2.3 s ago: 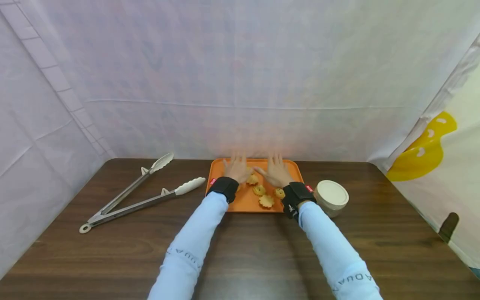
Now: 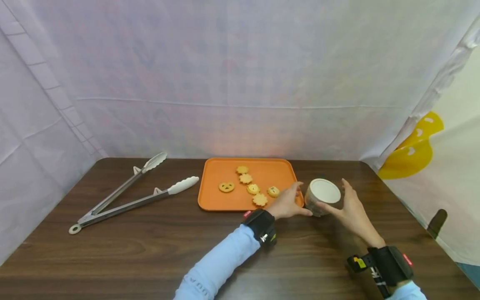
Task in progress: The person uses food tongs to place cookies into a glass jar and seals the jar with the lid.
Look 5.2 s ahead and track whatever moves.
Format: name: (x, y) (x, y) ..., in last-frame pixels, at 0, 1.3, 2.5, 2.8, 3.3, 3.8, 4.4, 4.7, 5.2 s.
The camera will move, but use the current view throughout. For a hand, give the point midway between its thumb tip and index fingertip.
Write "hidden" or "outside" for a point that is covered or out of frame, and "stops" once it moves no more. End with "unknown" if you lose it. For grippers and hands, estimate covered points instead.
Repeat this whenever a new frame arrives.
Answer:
clear glass jar: (320, 203) (320, 202) (290, 212) (279, 216) (262, 223) (250, 227) (245, 229) stops
white round jar lid: (325, 190) (324, 191) (293, 201) (280, 205) (263, 212) (250, 216) (245, 217) stops
left hand: (305, 197) (310, 199) (287, 207) (276, 210) (260, 217) (246, 220) stops
right hand: (329, 190) (322, 195) (291, 204) (277, 208) (261, 215) (248, 219) (246, 219) (245, 217) (238, 215)

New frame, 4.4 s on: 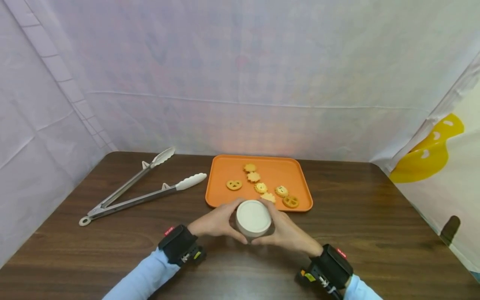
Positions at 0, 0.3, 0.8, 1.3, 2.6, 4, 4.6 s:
right hand: (253, 219) (253, 217) (246, 215) (246, 216) (244, 214) (243, 217) (244, 220)

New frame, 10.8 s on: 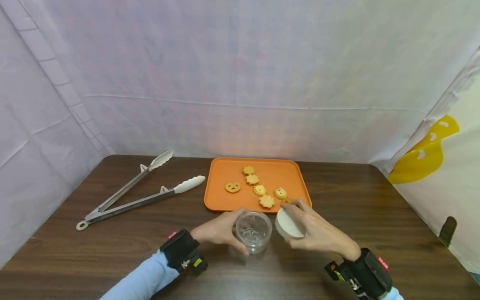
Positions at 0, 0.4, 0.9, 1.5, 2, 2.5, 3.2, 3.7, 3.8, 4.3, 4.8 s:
white round jar lid: (291, 223) (306, 230) stops
left hand: (250, 233) (250, 233) (250, 231) (251, 231) (252, 232) (255, 232) (256, 232) (207, 200) (189, 192) (143, 193) (138, 199)
right hand: (280, 221) (295, 227) (294, 228) (290, 229) (286, 221) (263, 224) (256, 228) stops

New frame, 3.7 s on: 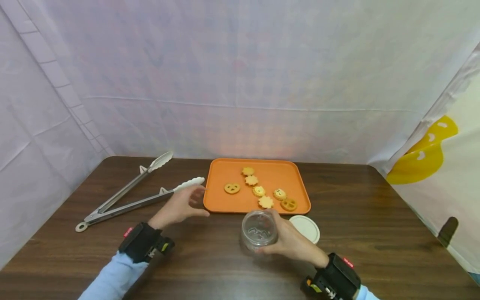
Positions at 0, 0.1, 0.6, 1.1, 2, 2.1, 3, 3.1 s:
metal tongs with white tips: (140, 190) (140, 190) (140, 190) (140, 191) (140, 190) (142, 188) (168, 181) (171, 182)
left hand: (206, 201) (188, 193) (143, 195) (138, 200) (135, 199) (136, 196) (169, 184) (171, 186)

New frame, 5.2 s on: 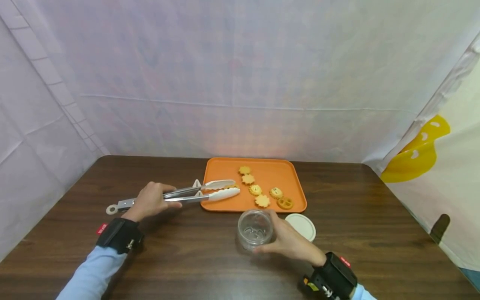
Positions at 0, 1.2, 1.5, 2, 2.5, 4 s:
metal tongs with white tips: (180, 195) (184, 196) (186, 207) (190, 214) (190, 214) (191, 189)
pretzel-shaped cookie: (229, 187) (246, 186) (251, 206) (254, 217) hidden (254, 230)
left hand: (178, 198) (178, 201) (180, 211) (183, 216) (183, 217) (187, 192)

